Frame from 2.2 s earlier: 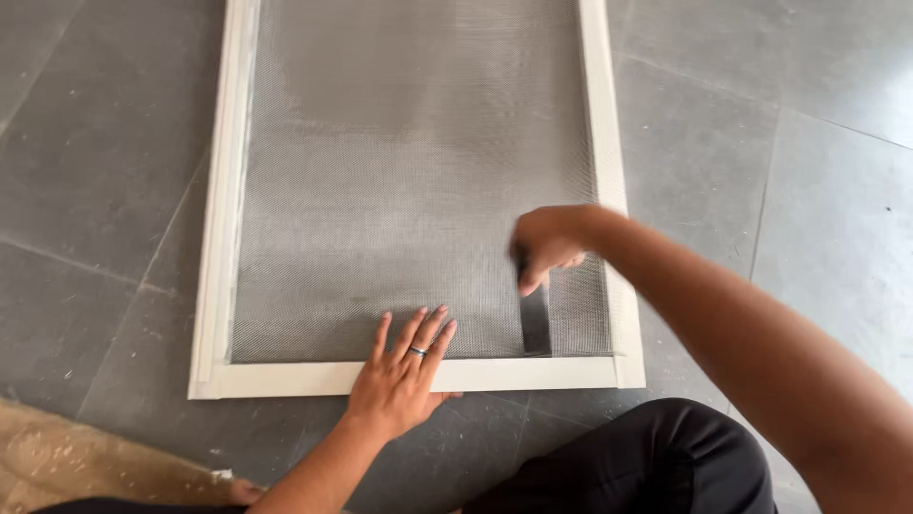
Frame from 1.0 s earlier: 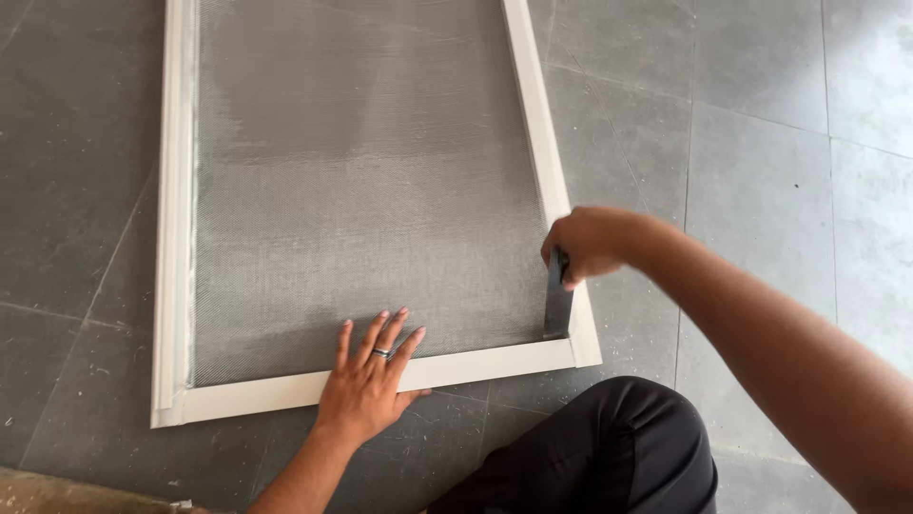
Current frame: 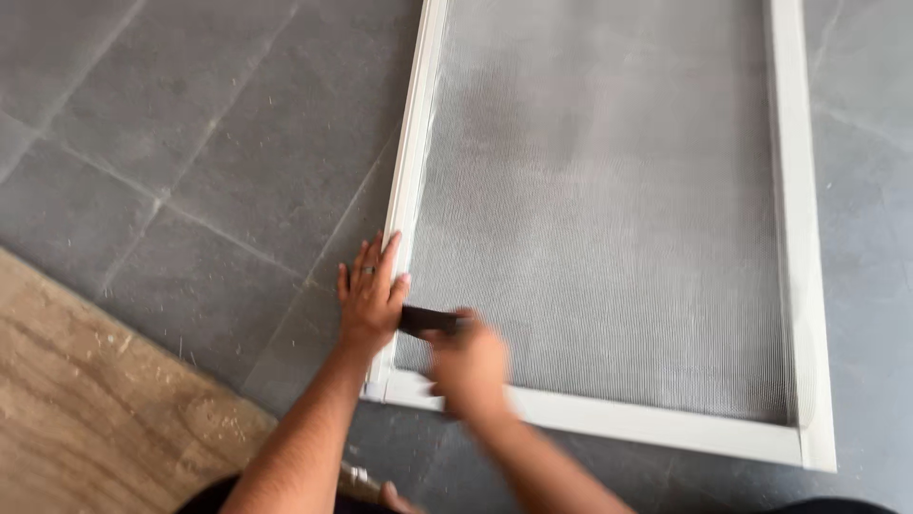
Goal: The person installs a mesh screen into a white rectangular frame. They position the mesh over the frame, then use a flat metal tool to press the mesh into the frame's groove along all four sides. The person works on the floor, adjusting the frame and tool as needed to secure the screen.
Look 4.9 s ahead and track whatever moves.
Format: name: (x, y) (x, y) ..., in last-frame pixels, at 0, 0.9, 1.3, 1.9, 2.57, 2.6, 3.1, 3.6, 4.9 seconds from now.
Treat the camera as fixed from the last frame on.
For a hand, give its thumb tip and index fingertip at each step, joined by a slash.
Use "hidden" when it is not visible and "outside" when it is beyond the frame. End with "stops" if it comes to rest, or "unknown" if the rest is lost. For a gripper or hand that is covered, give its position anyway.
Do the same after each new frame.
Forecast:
white frame with mesh screen: (606, 157) (597, 136) (605, 123) (616, 115) (585, 114) (589, 116) (619, 81) (554, 162) (593, 170)
L-shaped metal try square: (439, 323) (436, 229) (490, 244) (554, 266) outside outside (895, 277) (825, 236) (738, 285)
left hand: (405, 277)/(396, 236) (407, 289)/(396, 245) (410, 283)/(405, 238) (414, 281)/(402, 237) (789, 375)/(776, 302) (790, 376)/(778, 303) (437, 271)/(387, 248) (415, 305)/(364, 296) (625, 360)/(618, 327)
right hand: (428, 334)/(437, 329) (430, 234)/(443, 225) (497, 253)/(501, 252) (573, 279)/(573, 277) outside outside (895, 295)/(903, 277) (824, 254)/(830, 233) (756, 269)/(755, 271)

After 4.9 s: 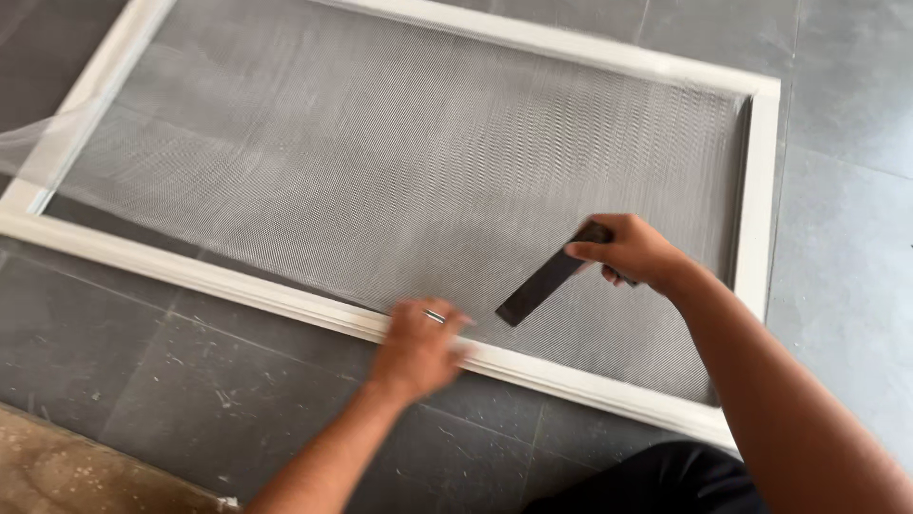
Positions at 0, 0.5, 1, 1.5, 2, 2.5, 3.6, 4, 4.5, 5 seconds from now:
white frame with mesh screen: (407, 178) (437, 178) (432, 179) (415, 171) (430, 172) (422, 174) (423, 192) (446, 199) (431, 204) (437, 203)
L-shaped metal try square: (561, 267) (480, 315) (593, 319) (543, 294) (460, 284) (482, 267) (464, 292) (409, 264) (367, 277) (358, 267)
left hand: (470, 350)/(463, 320) (435, 326)/(427, 326) (429, 324)/(419, 323) (406, 315)/(403, 315) (379, 300)/(385, 283) (377, 295)/(382, 275) (362, 310)/(344, 273) (286, 278)/(240, 252) (282, 286)/(245, 260) (240, 276)/(181, 257)
right hand: (569, 251)/(575, 253) (485, 307)/(494, 277) (597, 322)/(600, 313) (549, 287)/(555, 282) (463, 284)/(475, 270) (485, 269)/(492, 263) (472, 290)/(483, 285) (417, 260)/(424, 256) (351, 287)/(361, 273) (374, 259)/(384, 256)

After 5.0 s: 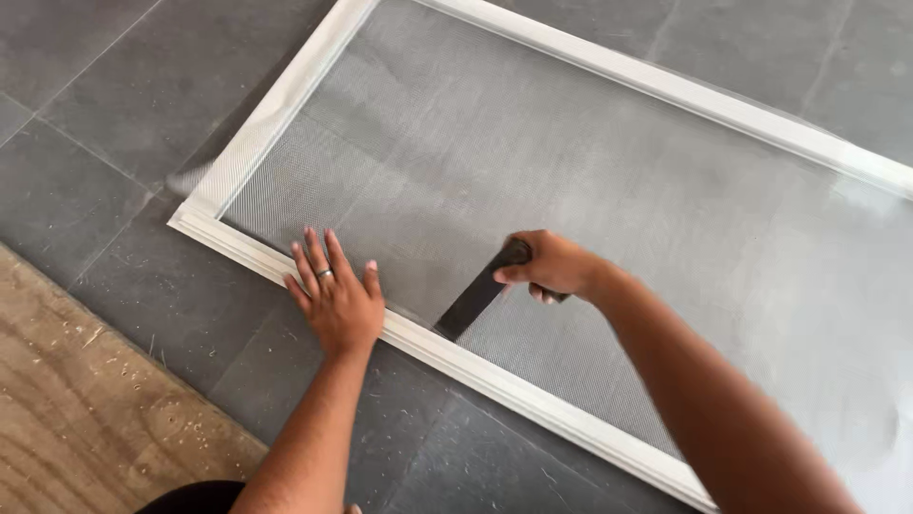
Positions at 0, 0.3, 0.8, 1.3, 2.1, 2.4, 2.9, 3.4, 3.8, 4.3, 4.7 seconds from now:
white frame with mesh screen: (592, 236) (589, 230) (589, 238) (603, 242) (598, 219) (596, 221) (586, 218) (582, 202) (585, 201) (581, 206) (597, 209)
L-shaped metal try square: (489, 281) (431, 253) (427, 306) (476, 277) (388, 234) (337, 245) (310, 227) (311, 209) (317, 215) (315, 216) (290, 217)
left hand: (373, 264)/(325, 233) (346, 249)/(296, 226) (342, 249)/(295, 225) (312, 238)/(255, 216) (253, 229)/(194, 215) (248, 233)/(201, 217) (265, 234)/(230, 220) (252, 234)/(228, 218) (247, 234)/(228, 223) (236, 232)/(226, 223) (235, 234)/(217, 220)
right hand: (510, 278)/(516, 275) (435, 252)/(443, 246) (434, 301)/(444, 281) (486, 277)/(492, 271) (399, 221)/(405, 218) (340, 241)/(348, 221) (301, 230)/(311, 215) (307, 203)/(316, 196) (331, 212)/(340, 208) (318, 211)/(325, 204) (237, 213)/(235, 192)

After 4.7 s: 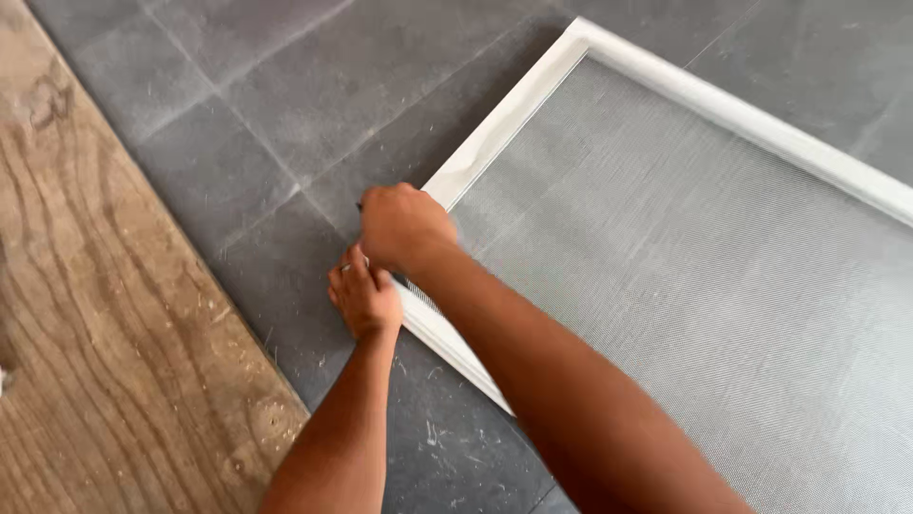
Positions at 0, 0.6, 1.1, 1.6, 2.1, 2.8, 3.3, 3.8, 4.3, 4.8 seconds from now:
white frame with mesh screen: (778, 343) (778, 350) (751, 340) (766, 359) (763, 369) (767, 346) (758, 273) (762, 251) (820, 265) (764, 255)
L-shaped metal try square: (439, 262) (403, 255) (433, 245) (568, 357) outside outside outside outside outside outside
left hand: (374, 258)/(361, 239) (374, 257)/(366, 242) (373, 254)/(365, 242) (374, 259)/(357, 242) (531, 466)/(545, 398) (572, 498)/(553, 425) (718, 491)/(664, 430) (882, 471)/(849, 415) outside/(681, 492) outside
right hand: (392, 247)/(393, 223) (404, 239)/(408, 233) (435, 244)/(441, 229) (582, 368)/(590, 364) outside outside outside outside outside outside/(895, 506)

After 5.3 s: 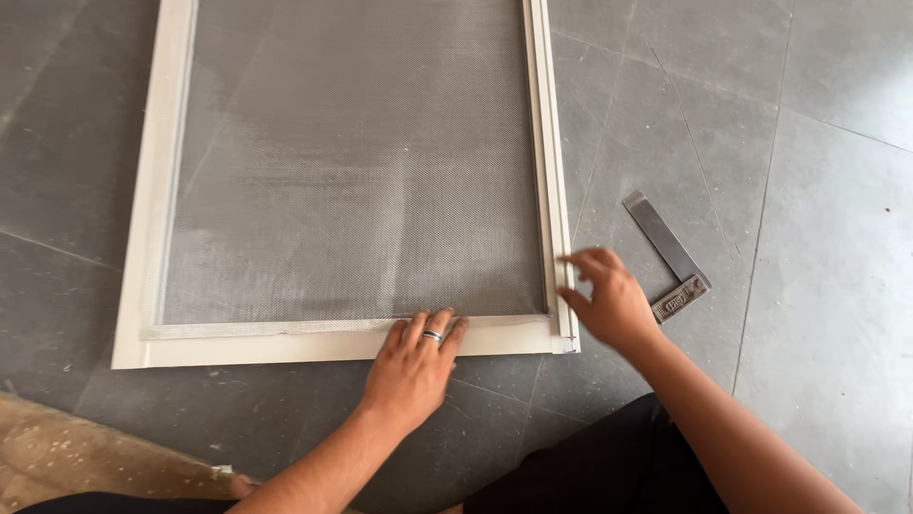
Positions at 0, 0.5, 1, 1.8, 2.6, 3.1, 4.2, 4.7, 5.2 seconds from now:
white frame with mesh screen: (357, 93) (359, 114) (362, 115) (362, 125) (365, 114) (368, 116) (368, 109) (375, 107) (376, 103)
left hand: (448, 358)/(459, 318) (517, 362)/(516, 316) (525, 356)/(523, 320) (522, 333)/(524, 320) (528, 327)/(528, 316) (524, 314)/(521, 316) (509, 309)/(491, 307) (468, 319)/(473, 310) (470, 335)/(464, 312)
right hand: (558, 293)/(559, 262) (548, 343)/(534, 314) (549, 331)/(547, 317) (546, 331)/(555, 297) (551, 328)/(548, 314) (548, 321)/(541, 311) (518, 310)/(520, 309) (493, 326)/(495, 315) (494, 320)/(497, 312)

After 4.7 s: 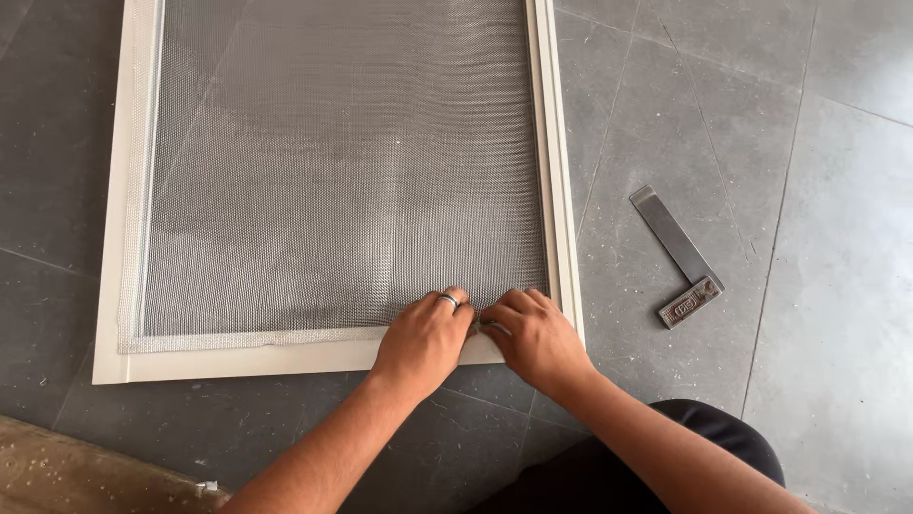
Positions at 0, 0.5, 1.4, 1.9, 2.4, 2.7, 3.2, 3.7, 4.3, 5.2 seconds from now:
white frame with mesh screen: (342, 93) (343, 88) (336, 93) (327, 88) (328, 89) (318, 90) (311, 92) (322, 102) (322, 102) (315, 95)
left hand: (458, 325)/(463, 315) (460, 343)/(453, 318) (409, 353)/(400, 335) (399, 341)/(393, 330) (354, 343)/(349, 344) (356, 361)/(348, 342) (305, 344)/(300, 341) (275, 375)/(272, 351) (230, 387)/(236, 352) (186, 380)/(187, 368)
right hand: (485, 332)/(486, 319) (486, 325)/(489, 315) (433, 353)/(439, 333) (422, 336)/(431, 334) (380, 350)/(387, 338) (370, 349)/(387, 340) (332, 349)/(345, 342) (300, 378)/(313, 358) (272, 382)/(281, 360) (212, 384)/(221, 370)

